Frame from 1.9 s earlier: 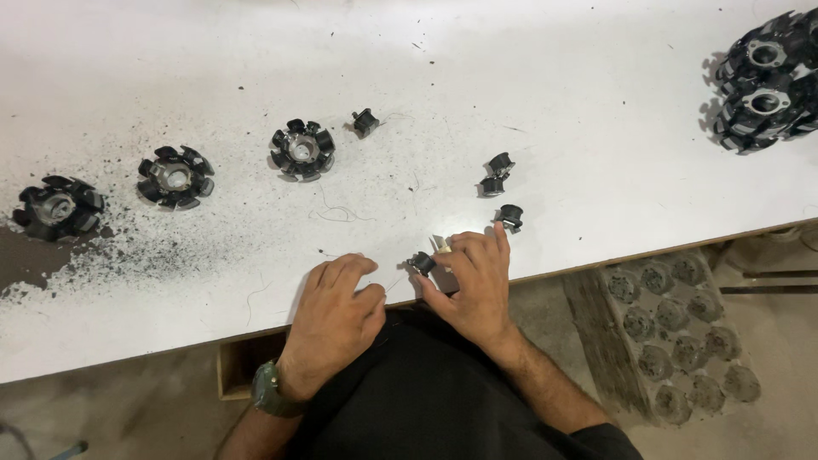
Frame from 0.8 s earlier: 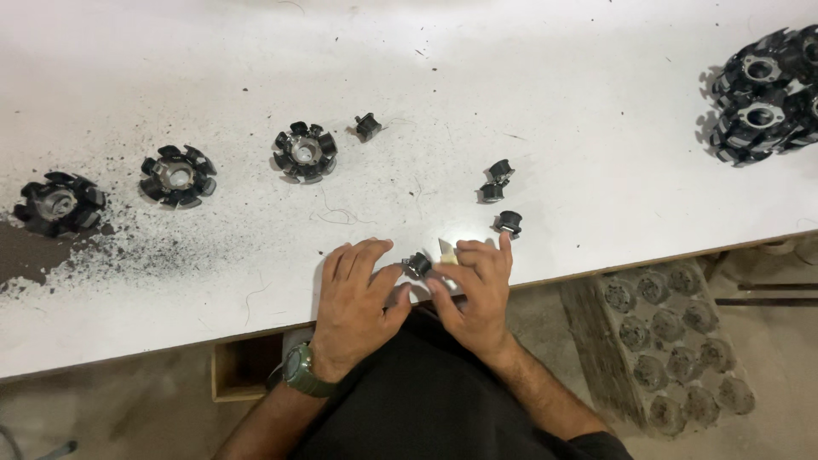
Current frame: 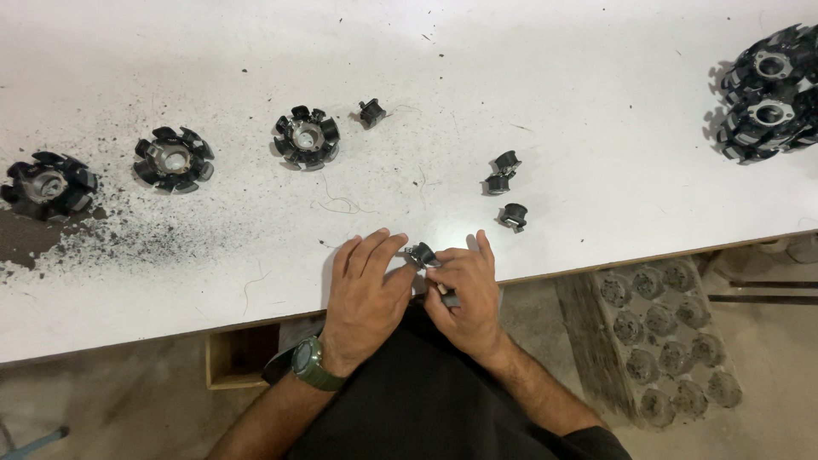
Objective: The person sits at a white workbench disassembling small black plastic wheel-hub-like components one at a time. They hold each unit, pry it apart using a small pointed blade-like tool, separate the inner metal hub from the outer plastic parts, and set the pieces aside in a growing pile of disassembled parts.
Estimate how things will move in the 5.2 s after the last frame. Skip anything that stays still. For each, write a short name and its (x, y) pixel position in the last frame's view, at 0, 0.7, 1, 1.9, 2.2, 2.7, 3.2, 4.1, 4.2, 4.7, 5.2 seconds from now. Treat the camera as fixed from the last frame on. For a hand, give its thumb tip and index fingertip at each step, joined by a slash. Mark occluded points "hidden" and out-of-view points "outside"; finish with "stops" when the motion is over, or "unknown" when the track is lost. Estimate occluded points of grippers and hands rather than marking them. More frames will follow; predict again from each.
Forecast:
small blade tool with cream handle: (440, 286) (444, 305) (438, 292) (437, 240) (437, 243) (436, 243) (441, 287) (543, 225) (505, 243) (441, 237) (432, 235)
small black plastic bobbin: (421, 254) (420, 256) (419, 256) (423, 259) (423, 260) (421, 261) (428, 261) (491, 194) stops
small black plastic bobbin: (371, 114) (371, 114) (371, 114) (371, 114) (371, 114) (371, 114) (371, 114) (371, 114) (371, 114) (398, 164) (409, 255)
left hand: (409, 279)/(411, 267) (405, 270)/(403, 262) (404, 272)/(404, 261) (405, 265)/(405, 254) (399, 274)/(400, 263) (398, 267)/(396, 256) (414, 276)/(408, 274) (390, 239)/(379, 212) (374, 209)/(358, 168) (394, 172)/(386, 164) (415, 256)/(394, 251)
right hand: (431, 282)/(433, 275) (429, 289)/(431, 283) (427, 283)/(426, 276) (421, 274)/(427, 245) (418, 275)/(428, 249) (420, 277)/(427, 249) (431, 282)/(434, 271) (512, 233)/(527, 222) (492, 256)/(502, 247) (441, 262)/(434, 246) (418, 270)/(423, 247)

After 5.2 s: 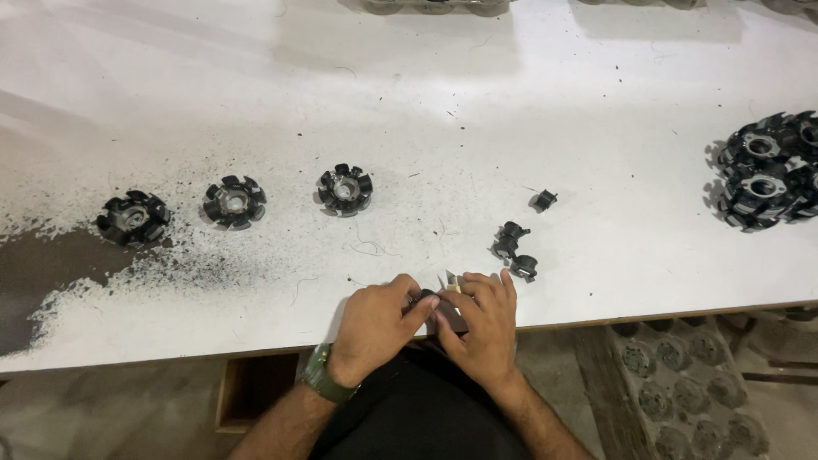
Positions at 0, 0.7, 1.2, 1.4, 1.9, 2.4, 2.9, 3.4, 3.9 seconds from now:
small blade tool with cream handle: (450, 282) (453, 283) (451, 330) (451, 330) (450, 330) (452, 343) (456, 335) stops
left hand: (433, 300)/(415, 295) (421, 318)/(419, 303) stops
right hand: (435, 315)/(441, 292) (434, 315)/(447, 293) (445, 329)/(449, 318) (441, 327)/(442, 317) (441, 327)/(443, 320) (440, 330)/(439, 323) (443, 325)/(443, 319) (444, 324)/(443, 318) (442, 325)/(437, 315)

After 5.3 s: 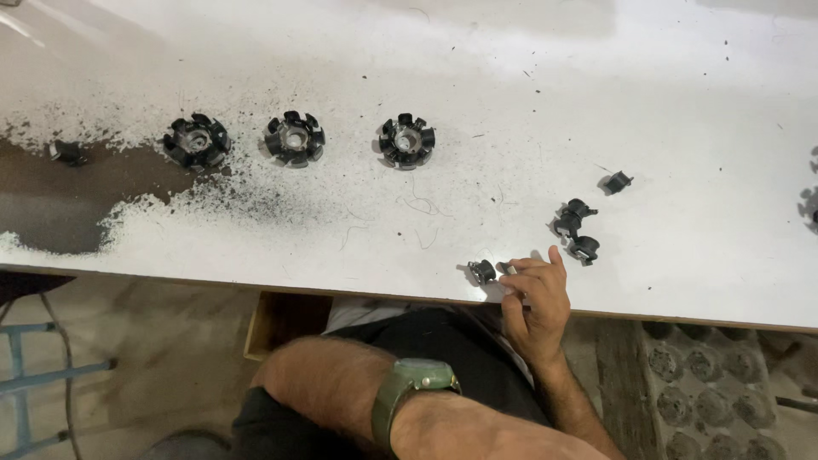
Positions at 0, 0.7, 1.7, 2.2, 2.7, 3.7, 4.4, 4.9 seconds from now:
small blade tool with cream handle: (507, 268) (509, 270) (502, 258) (502, 261) (502, 264) (496, 311) (533, 240) (600, 152)
small black plastic bobbin: (567, 224) (567, 224) (567, 224) (567, 224) (567, 224) (567, 224) (625, 161) (666, 117)
small black plastic bobbin: (482, 271) (482, 271) (482, 276) (481, 277) (484, 277) (486, 278) (570, 220) (625, 178)
small black plastic bobbin: (578, 208) (578, 208) (578, 208) (578, 208) (578, 208) (578, 208) (638, 148) (681, 104)
small black plastic bobbin: (584, 248) (584, 248) (584, 248) (584, 248) (584, 248) (584, 248) (635, 181) (671, 134)
left hand: outside outside (460, 282)/(461, 270) (461, 290)/(463, 279) (466, 275)/(465, 267) (470, 286)/(464, 281) (432, 278)/(431, 273) (288, 302)/(273, 295)
right hand: (513, 289)/(504, 280) (513, 290)/(505, 284) (474, 290)/(493, 270) (473, 291)/(492, 273) (474, 294)/(492, 275) (485, 301)/(489, 293) (543, 254)/(553, 250) (590, 161)/(599, 151)

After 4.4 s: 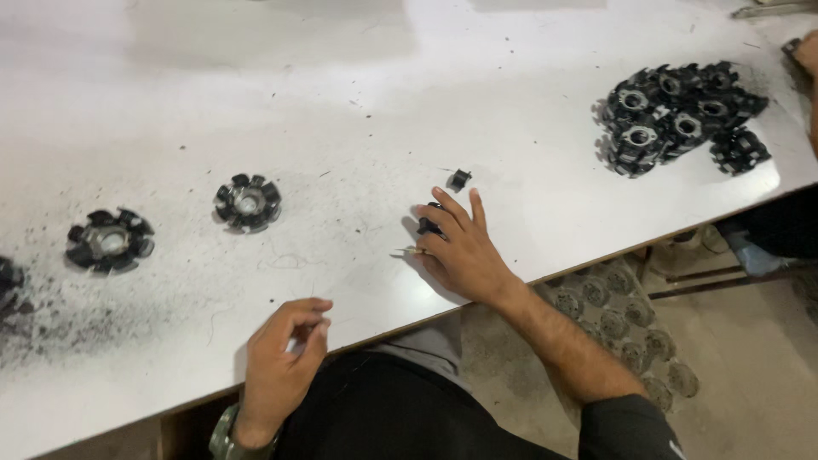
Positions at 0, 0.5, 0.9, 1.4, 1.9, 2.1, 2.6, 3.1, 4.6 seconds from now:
small blade tool with cream handle: (409, 252) (438, 156) (255, 399) (428, 267) (389, 301) (382, 311) (379, 312) (383, 310) (386, 304)
small black plastic bobbin: (455, 161) (473, 115) (478, 107) stops
small black plastic bobbin: (428, 226) (459, 176) (482, 136) stops
small black plastic bobbin: (462, 147) (481, 101) (487, 95) stops
small black plastic bobbin: (470, 176) (483, 128) (487, 121) stops
black spoked wheel with metal hub: (247, 203) (247, 203) (247, 203) (328, 286) (343, 304) stops
left hand: (323, 327)/(320, 322) (167, 420)/(145, 420) (253, 266)/(210, 196) (359, 312)/(323, 264) (359, 312)/(344, 297) (350, 309)/(343, 297) (357, 315)/(349, 307) (353, 304)/(347, 298) (338, 299)/(334, 287)
right hand: (422, 261)/(429, 255) (433, 166)/(437, 155) (262, 405)/(262, 385) (425, 278)/(436, 273) (385, 309)/(392, 293) (375, 314)/(378, 300) (371, 312)/(370, 302) (377, 312)/(376, 300) (377, 304)/(378, 293)

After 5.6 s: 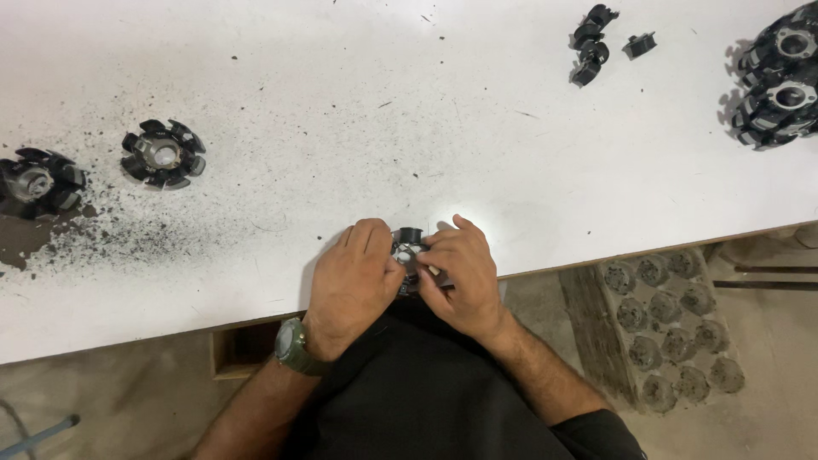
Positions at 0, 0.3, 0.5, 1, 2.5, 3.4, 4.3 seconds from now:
small blade tool with cream handle: (431, 268) (425, 268) (433, 270) (501, 211) (427, 255) (422, 273) (422, 270)
black spoked wheel with metal hub: (406, 261) (406, 259) (408, 258) (599, 125) stops
black spoked wheel with metal hub: (162, 153) (162, 153) (162, 153) (162, 153) (389, 263) (387, 263) (382, 264)
left hand: (386, 257)/(384, 242) (391, 257)/(390, 244) (390, 260)/(390, 248) (221, 180)/(110, 100) (380, 253)/(367, 254) (389, 263)/(386, 252) (395, 260)/(387, 258)
right hand: (419, 269)/(421, 258) (414, 266)/(416, 257) (419, 264)/(417, 255) (504, 222)/(511, 212) (413, 253)/(416, 243) (412, 274)/(415, 259) (414, 271)/(414, 260)

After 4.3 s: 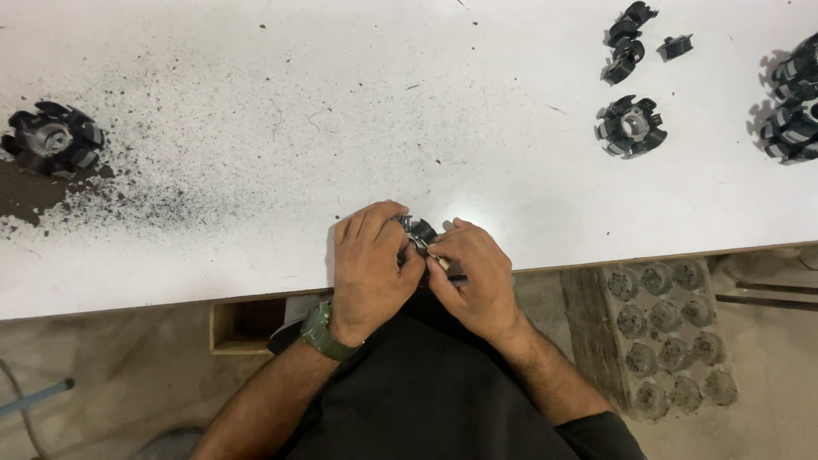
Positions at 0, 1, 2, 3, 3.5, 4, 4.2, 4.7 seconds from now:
small blade tool with cream handle: (438, 259) (443, 251) (435, 261) (533, 202) (515, 213) (493, 234) (468, 236) (459, 244)
black spoked wheel with metal hub: (406, 248) (404, 253) (412, 252) (576, 154) stops
black spoked wheel with metal hub: (52, 138) (52, 138) (52, 138) (47, 139) (256, 172) (420, 239) stops
left hand: (411, 247)/(404, 245) (400, 252)/(401, 240) (400, 250)/(397, 237) (85, 120)/outside (298, 201)/(233, 113) (447, 277)/(413, 215) (429, 223)/(412, 219) (429, 241)/(417, 222)
right hand: (429, 259)/(432, 248) (434, 250)/(439, 239) (421, 262)/(427, 250) (527, 210)/(538, 199) (509, 217)/(520, 206) (490, 240)/(500, 230) (459, 239)/(468, 226) (452, 245)/(460, 234)

